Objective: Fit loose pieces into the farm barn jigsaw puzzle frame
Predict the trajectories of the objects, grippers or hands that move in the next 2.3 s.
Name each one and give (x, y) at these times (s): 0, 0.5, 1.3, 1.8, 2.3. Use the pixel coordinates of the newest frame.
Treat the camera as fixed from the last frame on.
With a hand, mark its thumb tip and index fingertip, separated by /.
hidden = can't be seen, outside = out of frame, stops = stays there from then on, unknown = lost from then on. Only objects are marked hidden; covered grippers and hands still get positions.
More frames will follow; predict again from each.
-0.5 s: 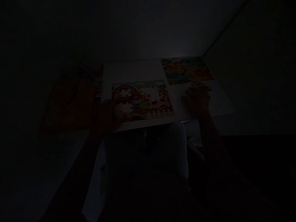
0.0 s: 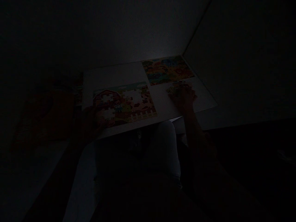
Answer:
green puzzle piece: (170, 90) (170, 92) (140, 89) (132, 95) (131, 96)
right hand: (170, 94)/(177, 89) (170, 94)/(175, 90) (137, 96)/(138, 85) (131, 99)/(130, 92) (132, 100)/(127, 96)

